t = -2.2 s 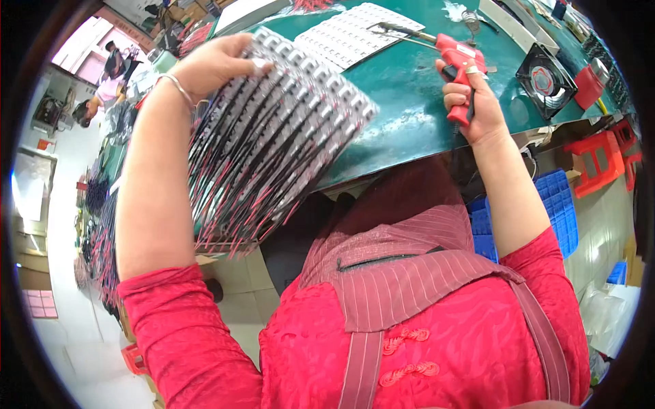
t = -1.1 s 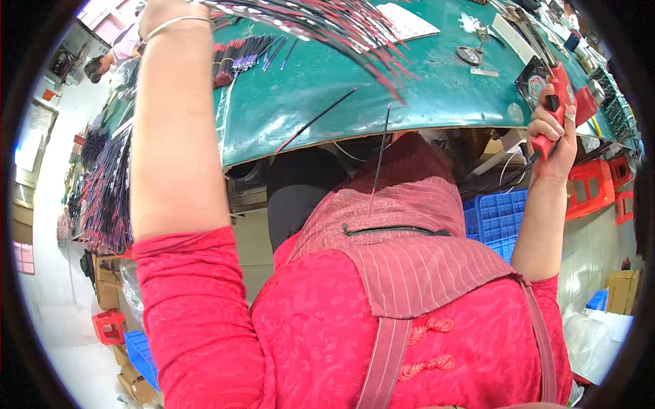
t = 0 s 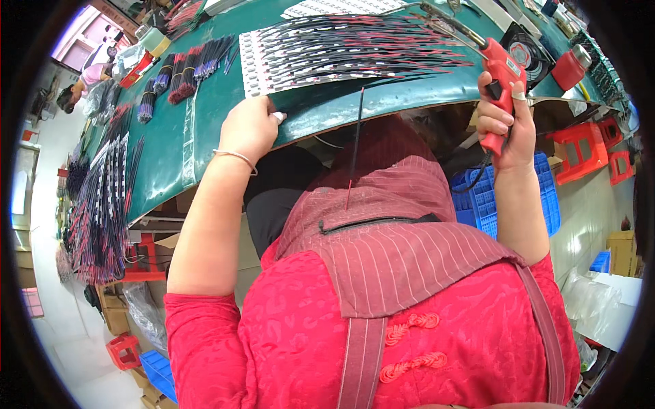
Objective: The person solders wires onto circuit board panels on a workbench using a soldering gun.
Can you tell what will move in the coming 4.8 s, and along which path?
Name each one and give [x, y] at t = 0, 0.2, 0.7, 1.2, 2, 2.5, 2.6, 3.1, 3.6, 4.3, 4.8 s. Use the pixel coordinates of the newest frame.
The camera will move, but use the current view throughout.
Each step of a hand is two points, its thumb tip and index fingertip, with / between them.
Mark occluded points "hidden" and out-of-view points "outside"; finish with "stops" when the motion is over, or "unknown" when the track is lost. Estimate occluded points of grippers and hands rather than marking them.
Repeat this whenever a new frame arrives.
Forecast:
red soldering gun: [503, 77] [501, 78] [516, 76] [525, 77] [472, 62] [434, 34] [434, 32] [450, 39] [431, 27] [401, 34] [404, 40]
white circuit panel with red and black wires: [319, 53] [319, 56] [328, 62] [328, 62] [328, 62] [328, 62] [328, 62] [326, 71] [342, 72] [332, 76] [338, 72]
black wire with red tip: [298, 120] [304, 122] [320, 126] [377, 142] [133, 171] hidden hidden hidden hidden hidden hidden
black wire with red tip: [356, 146] [356, 146] [356, 146] [361, 141] [130, 173] hidden hidden hidden hidden hidden hidden
left hand: [278, 116]/[268, 116] [273, 129]/[264, 126] [305, 161]/[312, 153] [361, 160]/[369, 160] [141, 182]/[143, 175] [131, 173]/[129, 161] [152, 141]/[147, 130] [286, 116]/[286, 82] [310, 124]/[307, 88] [288, 100]/[286, 71] [241, 54]/[241, 49]
right hand: [523, 85]/[489, 66] [521, 86]/[488, 69] [537, 88]/[501, 69] [547, 92]/[510, 69] [491, 68]/[458, 58] [455, 34]/[420, 33] [457, 32]/[421, 33] [474, 45]/[440, 40] [455, 32]/[416, 28] [414, 36]/[387, 41] [418, 39]/[390, 47]

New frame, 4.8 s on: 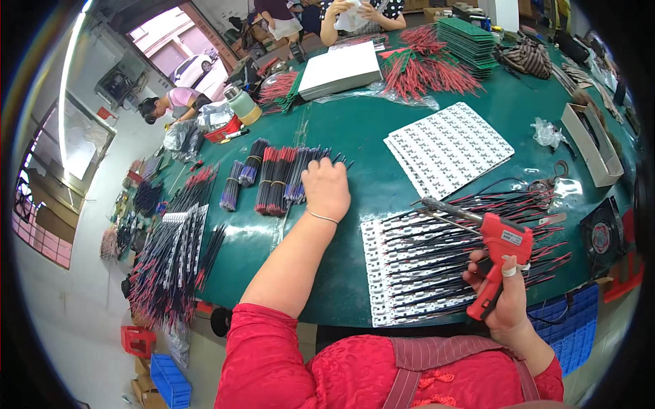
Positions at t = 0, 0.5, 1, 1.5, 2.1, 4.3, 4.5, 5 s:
red soldering gun: [504, 243] [501, 242] [500, 240] [499, 239] [501, 239] [509, 232] stops
handful of blue-tipped black wires: [307, 172] [315, 160] [310, 155] [325, 158] [326, 158] [292, 210] [295, 211] [287, 214]
left hand: [337, 179]/[337, 173] [313, 176]/[310, 170] [314, 169]/[309, 167] [319, 163]/[313, 164] [315, 162]/[313, 161] [287, 183]/[294, 178] [289, 189]/[295, 178] [302, 206]/[304, 191]
right hand: [517, 255]/[488, 241] [513, 253]/[484, 240] [512, 253]/[485, 238] [512, 251]/[485, 237] [514, 249]/[485, 234] [525, 244]/[496, 231] [530, 245]/[498, 231] [532, 249]/[498, 235]

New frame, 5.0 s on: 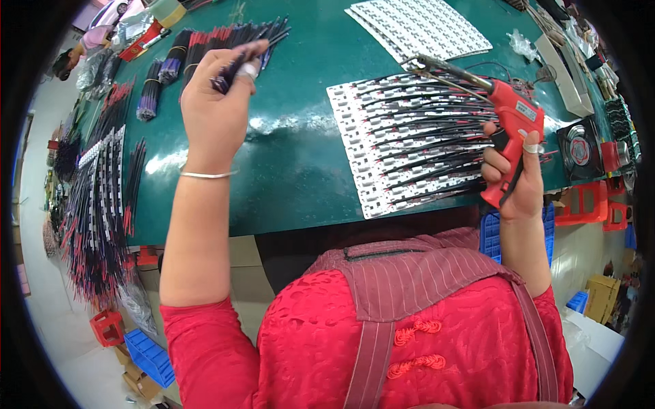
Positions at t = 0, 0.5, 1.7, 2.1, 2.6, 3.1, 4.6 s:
red soldering gun: [514, 115] [484, 116] [430, 103] [426, 109] [434, 106] [433, 106] [440, 112]
handful of blue-tipped black wires: [231, 74] [280, 116] hidden [289, 111] stops
left hand: [252, 64]/[257, 43] [285, 111]/[314, 90] unknown
right hand: [539, 133]/[499, 114] [474, 157]/[467, 132] [420, 147]/[415, 123] [416, 160]/[414, 136] [417, 153]/[415, 130] [424, 146]/[417, 124] [423, 162]/[424, 128]

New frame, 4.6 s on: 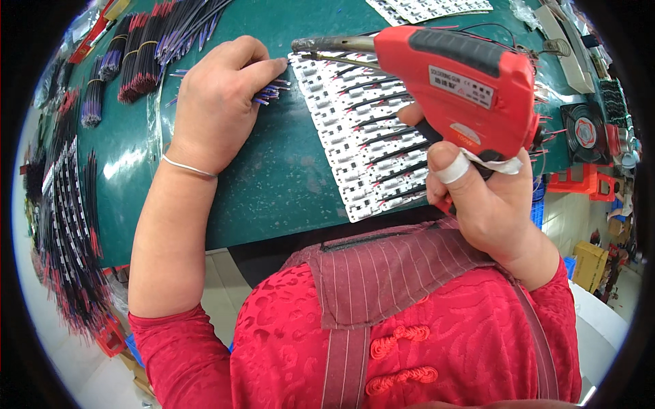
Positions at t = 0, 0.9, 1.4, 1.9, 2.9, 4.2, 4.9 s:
red soldering gun: [454, 84] [472, 101] [457, 100] [448, 102] [457, 100] [447, 108] [479, 111]
handful of blue-tipped black wires: [237, 88] [233, 105] [236, 108] [236, 107] hidden [238, 101] [242, 111]
black wire with blue tip: hidden [269, 67] [270, 67] [272, 67] hidden [276, 69] [224, 87]
left hand: [249, 82]/[278, 61] [241, 97]/[270, 71] [249, 99]/[284, 72] [247, 97]/[285, 72] unknown
right hand: [430, 155]/[430, 105] [446, 167]/[440, 122] [444, 164]/[430, 134] [420, 169]/[423, 129] [427, 169]/[425, 128] [425, 172]/[424, 143] [452, 176]/[447, 133]

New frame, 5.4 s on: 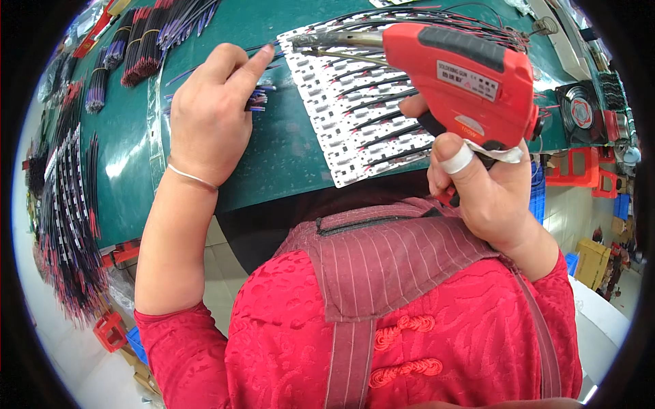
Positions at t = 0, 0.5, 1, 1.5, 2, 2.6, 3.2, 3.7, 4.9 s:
red soldering gun: [461, 78] [447, 78] [435, 81] [435, 77] [431, 82] [441, 83] [438, 87] [432, 88] [468, 99]
handful of blue-tipped black wires: [230, 99] [234, 104] [234, 103] [234, 102] [234, 97] [233, 91] [232, 90] [232, 88] [236, 116]
black wire with blue tip: hidden [266, 58] [266, 59] [268, 58] [238, 69] [205, 84] stops
left hand: [232, 90]/[271, 43] [244, 90]/[278, 61] [248, 89]/[279, 64] [249, 87]/[278, 64] unknown
right hand: [437, 141]/[428, 102] [430, 137]/[419, 110] [415, 140]/[414, 103] [418, 138]/[410, 114] [412, 142]/[409, 114] [426, 147]/[417, 116] [419, 149]/[415, 121] [417, 142]/[410, 124] [445, 157]/[437, 123]

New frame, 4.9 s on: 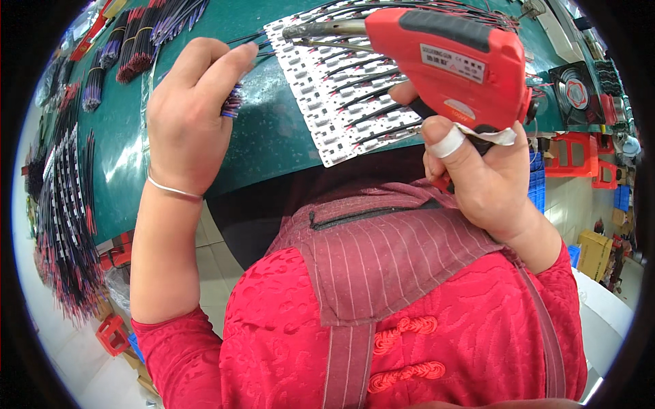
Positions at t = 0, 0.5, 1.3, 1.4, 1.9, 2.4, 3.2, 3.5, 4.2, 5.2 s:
red soldering gun: [448, 63] [455, 73] [437, 75] [436, 75] [426, 73] [423, 74] [424, 71] [428, 71] [428, 78] [416, 79]
left hand: [228, 87]/[257, 52] [226, 92]/[263, 42] [238, 91]/[270, 65] [248, 89]/[268, 67] [250, 85]/[268, 69] [236, 92]/[271, 63] stops
right hand: [429, 124]/[419, 92] [430, 142]/[428, 95] [423, 138]/[414, 104] [422, 138]/[413, 107] [413, 134]/[404, 106] [407, 135]/[401, 106] [409, 129]/[403, 105] [412, 130]/[403, 100] [411, 144]/[404, 107] [406, 143]/[402, 113]

